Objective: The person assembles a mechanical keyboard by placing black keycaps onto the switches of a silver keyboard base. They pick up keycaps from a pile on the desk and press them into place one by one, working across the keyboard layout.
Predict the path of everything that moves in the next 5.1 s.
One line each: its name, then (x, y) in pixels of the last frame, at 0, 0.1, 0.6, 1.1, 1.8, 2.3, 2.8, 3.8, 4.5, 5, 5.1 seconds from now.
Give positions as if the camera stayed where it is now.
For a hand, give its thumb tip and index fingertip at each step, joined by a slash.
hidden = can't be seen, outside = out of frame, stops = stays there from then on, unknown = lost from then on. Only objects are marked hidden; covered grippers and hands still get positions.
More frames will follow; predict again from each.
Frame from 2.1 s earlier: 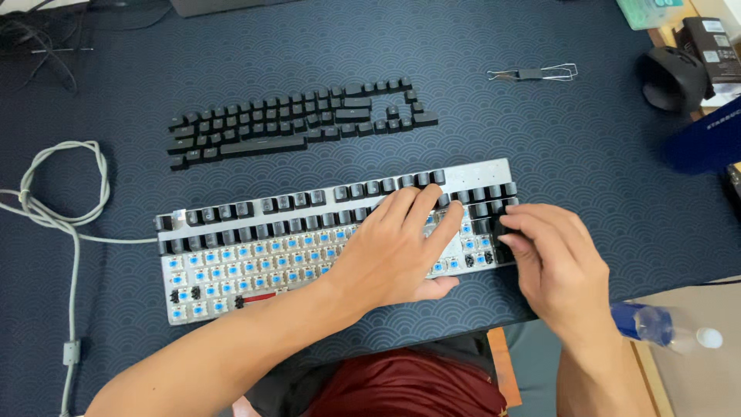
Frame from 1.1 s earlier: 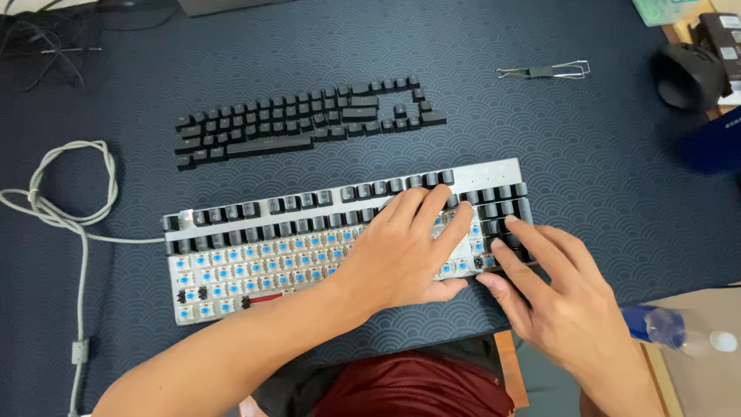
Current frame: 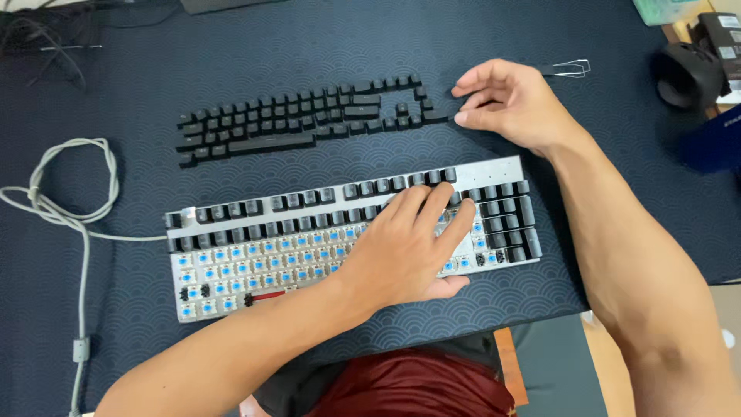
wide black keycap: (435, 116) (435, 116) (439, 118) (468, 165) (501, 262) (501, 261) (506, 261) (498, 258) stops
small black keycap: (427, 103) (427, 103) (427, 103) (427, 103) (427, 103) (427, 103) (427, 103) (427, 103) (450, 107) (487, 242) (486, 243)
left hand: (459, 279)/(464, 206) (459, 278)/(464, 205) (463, 282)/(466, 211) (476, 278)/(484, 253) (487, 271)/(482, 268) (484, 258)/(483, 266) (483, 255)/(489, 260) (473, 260)/(482, 264) (469, 259)/(477, 258) (473, 262)/(475, 242) (473, 262)/(474, 245)
right hand: (459, 122)/(463, 89) (454, 134)/(457, 97) (444, 128)/(453, 108) (476, 171)/(472, 162) (520, 269)/(506, 260) (516, 267)/(505, 260) (505, 273)/(505, 258) (493, 213)/(496, 211) (448, 114)/(457, 105) (497, 254)/(493, 243) (497, 255)/(493, 243)

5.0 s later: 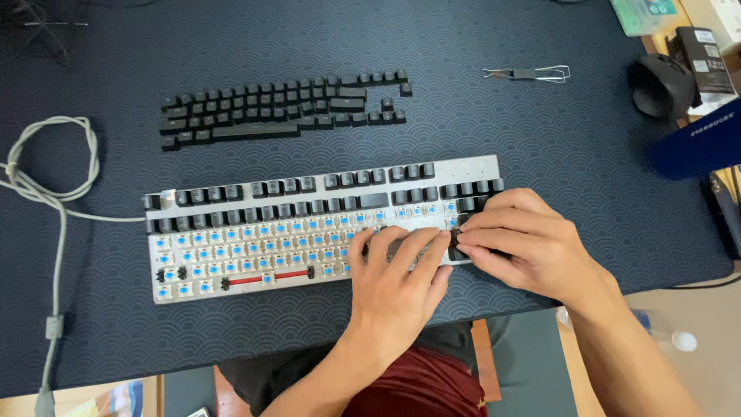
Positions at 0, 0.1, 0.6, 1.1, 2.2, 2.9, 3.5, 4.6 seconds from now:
small black keycap: (405, 89) (405, 89) (405, 89) (405, 89) (451, 190) (452, 222) stops
small black keycap: (401, 75) (401, 75) (401, 75) (401, 75) (401, 75) (401, 75) (401, 75) (467, 163)
right hand: (465, 250)/(462, 238) (465, 251)/(462, 239) (454, 260)/(455, 241) (442, 120)/(444, 111) (460, 198)/(464, 188) (457, 244)/(456, 220) (448, 214)/(456, 216) (471, 162)/(470, 147)

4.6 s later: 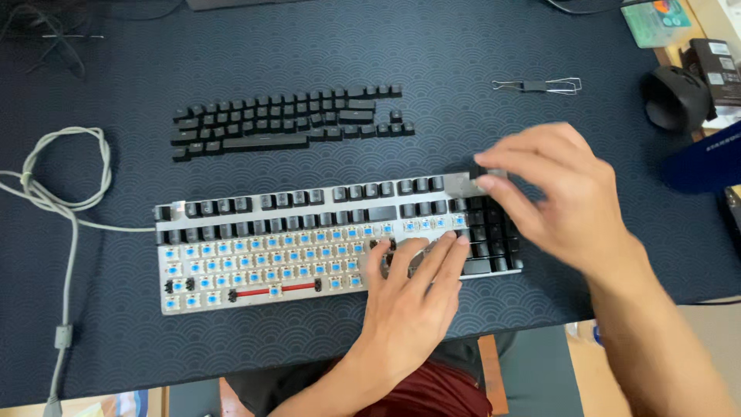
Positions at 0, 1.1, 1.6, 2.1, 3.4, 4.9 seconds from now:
small black keycap: (477, 177) (458, 220) stops
small black keycap: (409, 129) (409, 129) (409, 129) (409, 129) (449, 271) (446, 270)
left hand: (447, 269)/(461, 240) (451, 273)/(450, 241) (421, 284)/(428, 261) (416, 280)/(425, 272) (418, 286)/(444, 279) (419, 287)/(439, 269)
right hand: (481, 175)/(480, 161) (465, 261)/(465, 222) (447, 254)/(464, 226) (414, 145)/(416, 122) (454, 280)/(452, 265) (407, 142)/(397, 132)

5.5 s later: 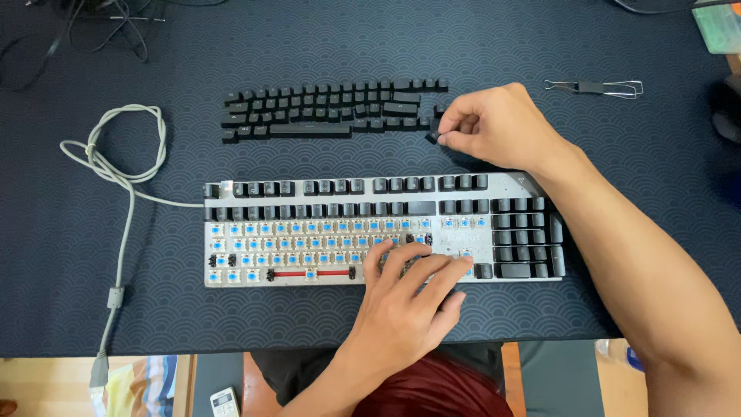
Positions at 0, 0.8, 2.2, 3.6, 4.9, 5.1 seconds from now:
small black keycap: (433, 137) (439, 147) (464, 270) stops
small black keycap: (424, 123) (424, 123) (424, 123) (424, 123) (451, 265) (450, 268)
left hand: (455, 285)/(465, 265) (457, 290)/(460, 267) (450, 281)/(450, 273) (455, 281)/(460, 266) (430, 263)/(422, 253) (427, 269)/(429, 274)
right hand: (446, 138)/(444, 138) (449, 162)/(439, 134) (469, 278)/(472, 276) (461, 141)/(458, 124) (453, 284)/(449, 269) (450, 276)/(457, 280)

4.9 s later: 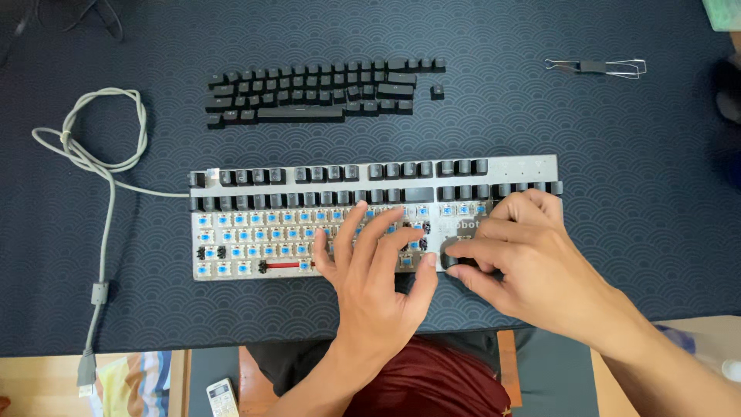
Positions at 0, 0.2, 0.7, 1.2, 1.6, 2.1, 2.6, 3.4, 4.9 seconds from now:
small black keycap: (437, 91) (437, 91) (437, 91) (437, 91) (465, 115) (468, 238) stops
left hand: (428, 252)/(419, 242) (425, 258)/(427, 264) (441, 264)/(439, 271) (442, 266)/(450, 261) (444, 265)/(449, 262) (444, 261)/(469, 249) (452, 261)/(467, 248) (452, 272)/(448, 244) (450, 213)/(440, 145)
right hand: (452, 273)/(447, 258) (449, 265)/(456, 269) (455, 266)/(482, 280) (434, 106)/(439, 80) (465, 122)/(466, 110) (471, 248)/(468, 234) (486, 256)/(477, 245) (474, 249)/(466, 246) (447, 81)/(445, 51)

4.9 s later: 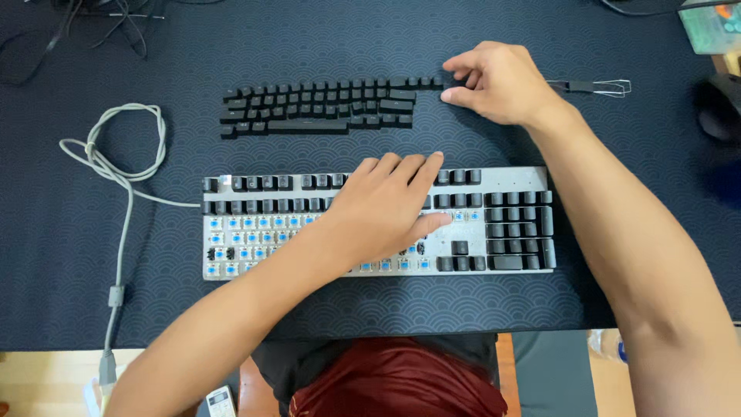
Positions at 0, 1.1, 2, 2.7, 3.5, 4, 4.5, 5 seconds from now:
small black keycap: (448, 81) (477, 228) (470, 214) (472, 212) (474, 213) (474, 213) hidden hidden
small black keycap: (438, 82) (438, 82) (438, 82) (438, 82) (438, 82) (456, 100) (460, 213) (456, 213)
left hand: (447, 219)/(438, 155) (451, 215)/(448, 162) (449, 215)/(447, 162) (447, 215)/(446, 163) (433, 216)/(433, 162) (435, 215)/(434, 163) (433, 215)/(437, 177) (433, 216)/(437, 177)
right hand: (446, 97)/(444, 69) (477, 238)/(487, 232) (472, 227)/(475, 221) (477, 226)/(477, 221) (437, 88)/(437, 64) (458, 111)/(460, 96) (469, 227)/(464, 205) (470, 221)/(461, 214)

